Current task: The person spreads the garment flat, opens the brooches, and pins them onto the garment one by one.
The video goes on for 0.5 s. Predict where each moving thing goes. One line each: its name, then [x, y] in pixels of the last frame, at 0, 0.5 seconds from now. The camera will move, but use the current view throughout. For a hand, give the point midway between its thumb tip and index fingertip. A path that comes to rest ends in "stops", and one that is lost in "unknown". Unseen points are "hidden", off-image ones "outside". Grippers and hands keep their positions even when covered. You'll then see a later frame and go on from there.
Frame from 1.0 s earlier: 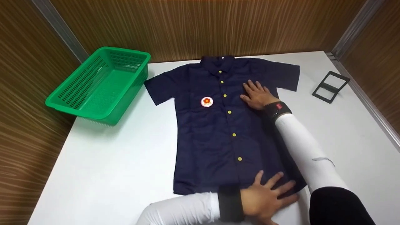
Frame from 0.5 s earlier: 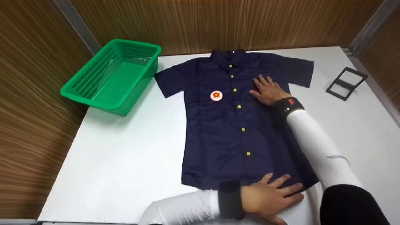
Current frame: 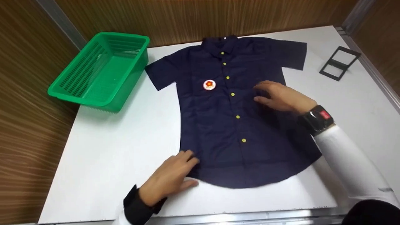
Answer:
left hand: [203, 171] [188, 172]
right hand: [259, 92] [308, 138]

